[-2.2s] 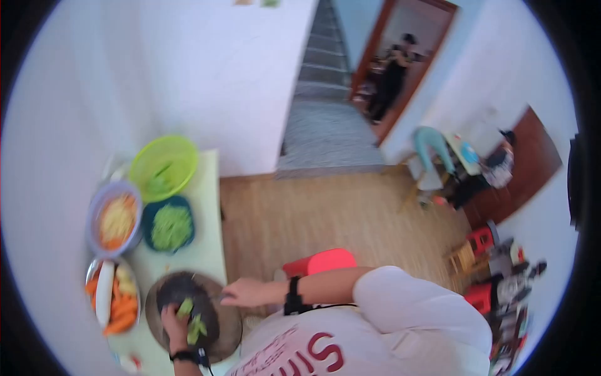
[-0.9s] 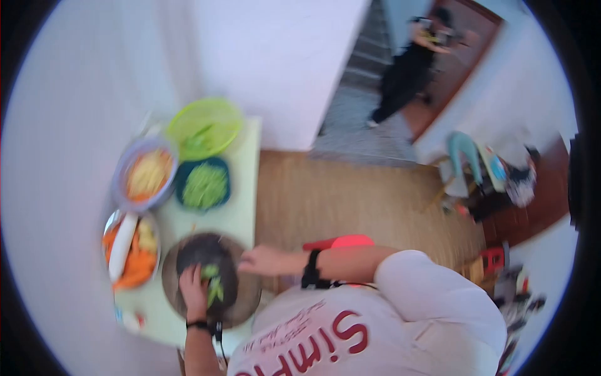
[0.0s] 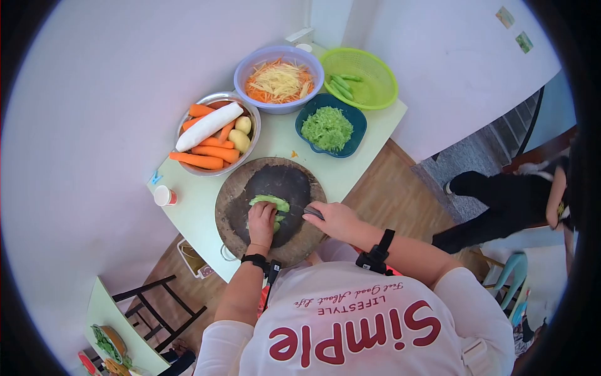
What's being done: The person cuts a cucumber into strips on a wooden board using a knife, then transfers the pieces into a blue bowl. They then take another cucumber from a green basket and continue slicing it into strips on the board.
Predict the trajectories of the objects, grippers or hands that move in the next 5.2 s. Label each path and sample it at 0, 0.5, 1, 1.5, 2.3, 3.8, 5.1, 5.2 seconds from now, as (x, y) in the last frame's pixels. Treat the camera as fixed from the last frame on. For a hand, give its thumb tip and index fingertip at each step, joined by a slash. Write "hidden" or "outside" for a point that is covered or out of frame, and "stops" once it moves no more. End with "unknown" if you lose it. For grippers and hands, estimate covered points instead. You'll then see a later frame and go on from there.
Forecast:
kitchen knife: (293, 206) (273, 206) (269, 205) (265, 207) (268, 206) (266, 204) (274, 202) (274, 202)
right hand: (305, 217)/(311, 211) (294, 221)/(299, 211) (288, 221)/(297, 212) (285, 218)/(297, 212) (285, 215)/(296, 208) stops

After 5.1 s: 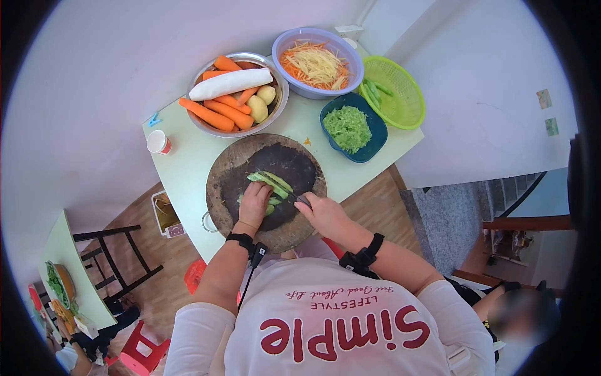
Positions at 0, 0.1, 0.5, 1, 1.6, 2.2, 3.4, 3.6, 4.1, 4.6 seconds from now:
kitchen knife: (283, 189) (283, 189) (280, 191) (281, 193) (282, 193) (282, 193) (295, 192) (308, 180) (318, 186) (321, 188)
right hand: (297, 205)/(306, 202) (296, 205)/(305, 202) (293, 207)/(304, 204) (293, 209)/(303, 206) (294, 208)/(305, 204) (295, 207)/(305, 204) (310, 214)/(313, 210) (327, 209)/(328, 206) (335, 217)/(334, 214) (337, 218)/(337, 215)

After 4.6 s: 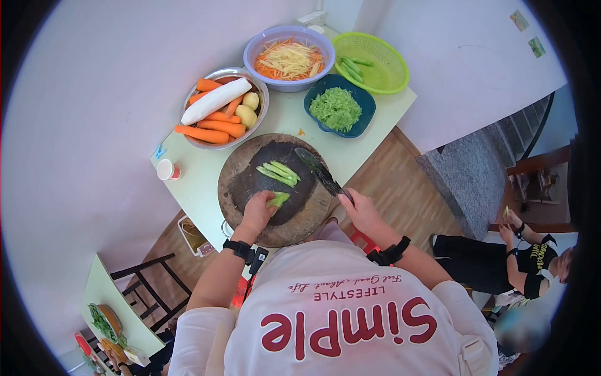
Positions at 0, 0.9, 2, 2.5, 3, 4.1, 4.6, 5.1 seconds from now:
kitchen knife: (318, 171) (294, 186) (289, 198) (278, 196) stops
left hand: (275, 209)/(272, 197) (268, 203)/(266, 184) (269, 202)/(268, 196) stops
right hand: (340, 196)/(342, 194) (317, 204)/(323, 202) (306, 209)/(312, 206) (298, 210)/(306, 205) stops

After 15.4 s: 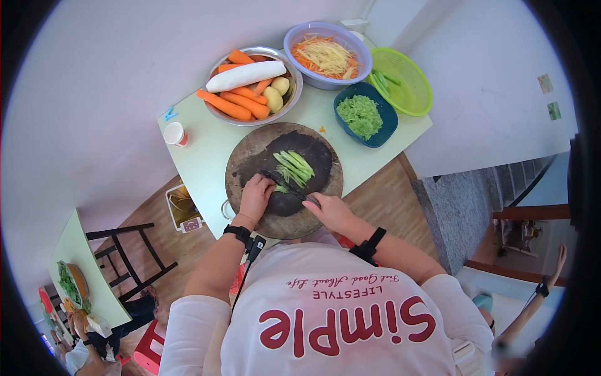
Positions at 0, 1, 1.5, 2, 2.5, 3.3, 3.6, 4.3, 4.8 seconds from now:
kitchen knife: (285, 185) (284, 192) (283, 190) (285, 193) (284, 187) (285, 195) (286, 188) (290, 192) (335, 180)
bunch of cucumber slices: (279, 189) (280, 187) (280, 186) (279, 187) (278, 190) (279, 188) (276, 189) (282, 181) (297, 182)
left hand: (273, 189)/(271, 185) (270, 193)/(273, 189) (271, 192)/(273, 188) (270, 192)/(272, 189) (270, 192)/(272, 189) (269, 194)/(270, 191) (267, 195)/(269, 192) (269, 190)/(268, 188) (291, 171)/(303, 159)
right hand: (304, 203)/(310, 200) (301, 208)/(306, 200) (301, 206)/(310, 201) (302, 207)/(309, 202) (303, 205)/(311, 202) (300, 210)/(308, 205) (304, 205)/(310, 202) (307, 209)/(313, 206) (350, 204)/(352, 205)

